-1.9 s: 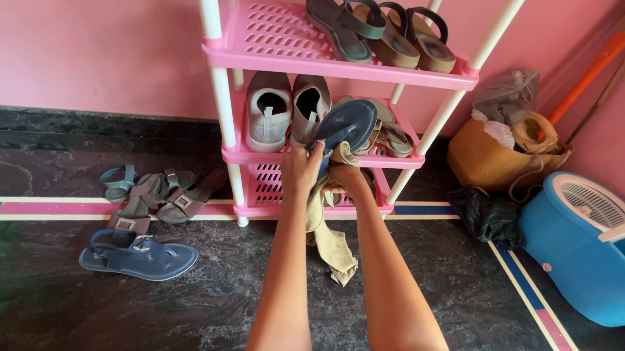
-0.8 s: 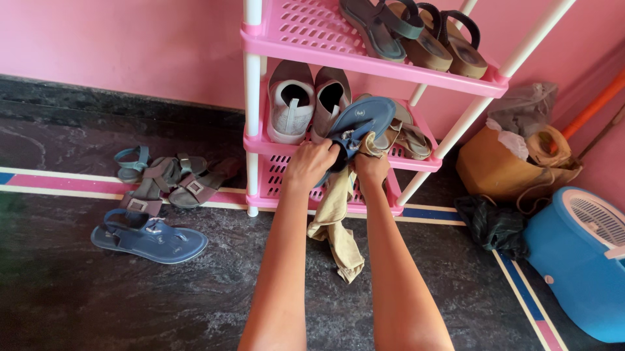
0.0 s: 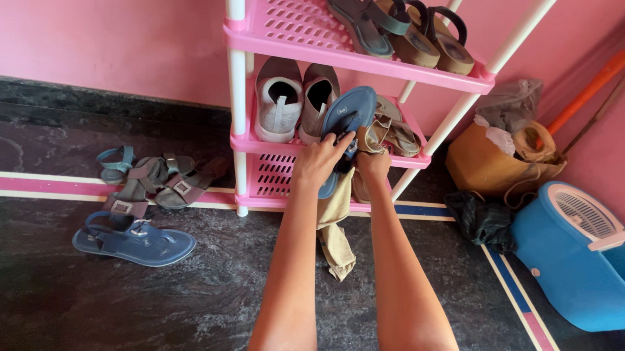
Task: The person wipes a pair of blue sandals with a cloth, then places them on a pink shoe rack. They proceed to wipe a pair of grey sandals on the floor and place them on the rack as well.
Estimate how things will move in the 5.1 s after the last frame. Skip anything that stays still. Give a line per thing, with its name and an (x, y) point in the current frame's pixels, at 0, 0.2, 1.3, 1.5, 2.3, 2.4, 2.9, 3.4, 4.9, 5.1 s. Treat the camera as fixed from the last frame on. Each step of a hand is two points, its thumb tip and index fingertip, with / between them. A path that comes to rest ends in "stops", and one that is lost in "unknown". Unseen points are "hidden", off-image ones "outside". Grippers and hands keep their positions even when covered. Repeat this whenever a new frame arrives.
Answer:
blue thong sandal: (345, 127) (344, 126) (317, 112) (305, 109) (307, 104) (309, 104) (307, 102) (279, 102) (278, 96) (281, 97)
beige cloth: (336, 214) (338, 214) (362, 211) (352, 211) (337, 217) (340, 217) (342, 218) (340, 217) (323, 198) (318, 203)
left hand: (326, 151)/(350, 131) (332, 149)/(347, 131) (314, 124)/(316, 113) (310, 127)/(307, 117) (327, 132)/(318, 118) (333, 134)/(324, 119) (326, 130)/(317, 122) (310, 118)/(285, 106) (311, 100)/(286, 97) (311, 103)/(289, 100)
right hand: (361, 149)/(362, 148) (367, 151)/(369, 146) (405, 131)/(394, 137) (366, 137)/(359, 145) (339, 149)/(337, 149) (341, 143)/(341, 148) (339, 140)/(349, 146) (340, 144)/(360, 159) (314, 151)/(304, 124) (306, 156)/(299, 130)

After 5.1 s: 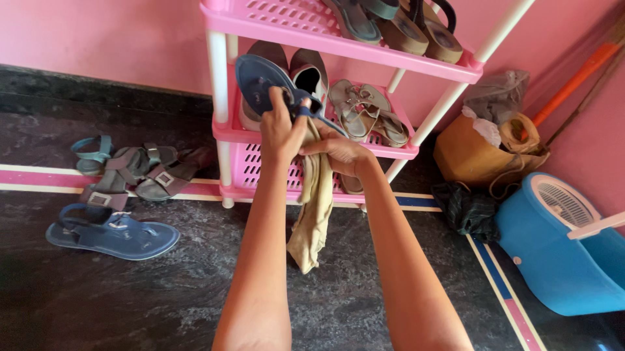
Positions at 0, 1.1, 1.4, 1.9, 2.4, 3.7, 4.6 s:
blue thong sandal: (276, 92) (273, 89) (294, 91) (273, 93) (296, 89) (258, 96) (293, 92)
beige cloth: (313, 200) (336, 215) (330, 211) (333, 223) (334, 213) (363, 214) (342, 211)
left hand: (307, 99)/(284, 95) (314, 104)/(292, 96) (335, 114)/(308, 101) (309, 97)/(280, 90) (341, 113)/(316, 97) (304, 98)/(276, 87) (339, 115)/(316, 96)
right hand: (301, 153)/(294, 126) (324, 153)/(323, 154) (315, 167)/(323, 165) (324, 188)/(325, 184) (340, 145)/(342, 146) (396, 145)/(398, 155) (335, 146)/(340, 154)

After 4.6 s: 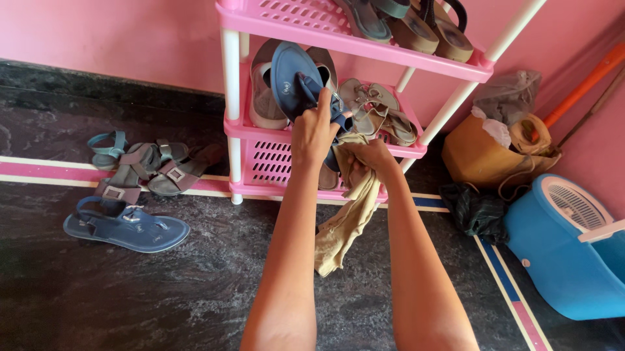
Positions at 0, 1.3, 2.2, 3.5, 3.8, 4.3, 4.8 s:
blue thong sandal: (303, 91) (320, 94) (318, 96) (315, 93) (309, 96) (321, 119) (322, 130)
beige cloth: (350, 210) (343, 216) (333, 212) (329, 213) (344, 223) (348, 244) (332, 274)
left hand: (348, 114)/(325, 95) (353, 130)/(340, 105) (348, 132)/(336, 109) (337, 134)/(334, 107) (337, 125)/(329, 102) (344, 150)/(340, 122) (337, 164)/(331, 130)
right hand: (343, 145)/(349, 154) (329, 156)/(331, 160) (336, 149)/(334, 148) (333, 149)/(327, 153) (342, 172)/(339, 174) (348, 194)/(344, 193) (353, 137)/(347, 147)

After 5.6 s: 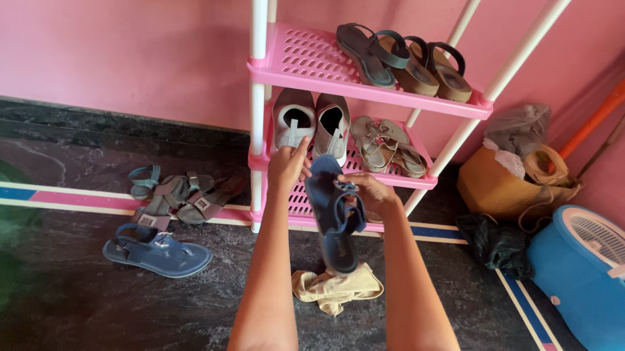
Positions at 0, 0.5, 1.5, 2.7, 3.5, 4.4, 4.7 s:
blue thong sandal: (334, 212) (339, 212) (318, 146) (322, 146) (319, 137) (321, 128) (320, 127)
left hand: (307, 138)/(306, 167) (326, 155)/(309, 168) (306, 152)/(296, 147) (304, 142)/(298, 140) (298, 138)/(296, 138) (307, 128)/(300, 131) (309, 128)/(297, 132)
right hand: (341, 179)/(341, 183) (342, 176)/(340, 184) (357, 146)/(349, 149) (312, 203)/(312, 209) (322, 179)/(309, 199) (334, 171)/(328, 187) (338, 169)/(330, 182)

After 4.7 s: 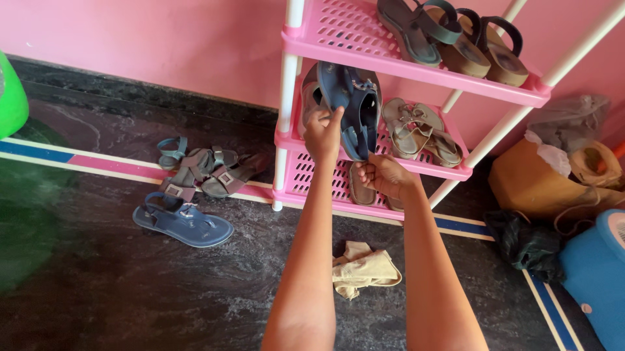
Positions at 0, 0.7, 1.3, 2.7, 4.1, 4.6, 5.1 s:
blue thong sandal: (350, 109) (394, 108) (417, 118) (435, 164) stops
blue thong sandal: (183, 222) (183, 222) (183, 222) (200, 253) (289, 236) (290, 235) (310, 237)
beige cloth: (364, 270) (364, 270) (364, 270) (369, 305) (374, 226) (371, 239) (385, 243)
left hand: (341, 108)/(328, 112) (336, 116)/(328, 121) (272, 135)/(269, 143) (204, 240)/(188, 245) (306, 201)/(303, 195) (304, 212)/(299, 199) (312, 196)/(300, 191)
right hand: (367, 153)/(358, 166) (396, 143)/(383, 151) (428, 141)/(414, 154) (385, 275)/(394, 269) (402, 157)/(392, 158) (392, 145)/(382, 147) (409, 103)/(396, 100)

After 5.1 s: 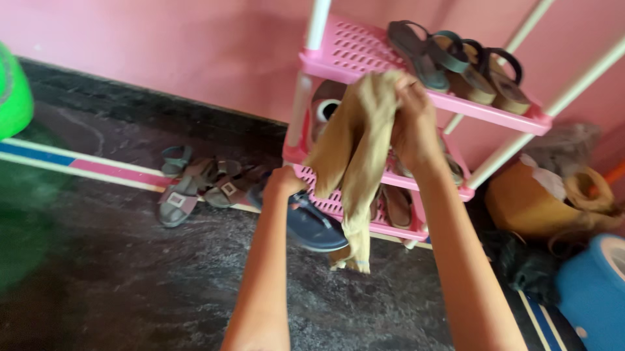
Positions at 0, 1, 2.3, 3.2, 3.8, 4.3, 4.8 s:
blue thong sandal: (301, 218) (287, 199) (295, 204) (290, 205) (309, 215) (306, 225) (294, 216)
beige cloth: (357, 156) (341, 201) (342, 224) (364, 262) (312, 264) (313, 280) (320, 274)
left hand: (306, 187)/(294, 183) (316, 176)/(309, 177) (321, 186)/(309, 185) (300, 187)/(291, 180) (325, 182)/(317, 175) (321, 192)/(315, 193) (307, 190)/(298, 187)
right hand: (399, 91)/(387, 89) (335, 221)/(332, 208) (336, 236)/(322, 223) (377, 239)/(364, 216) (332, 205)/(325, 192) (316, 221)/(308, 209) (330, 242)/(326, 241)

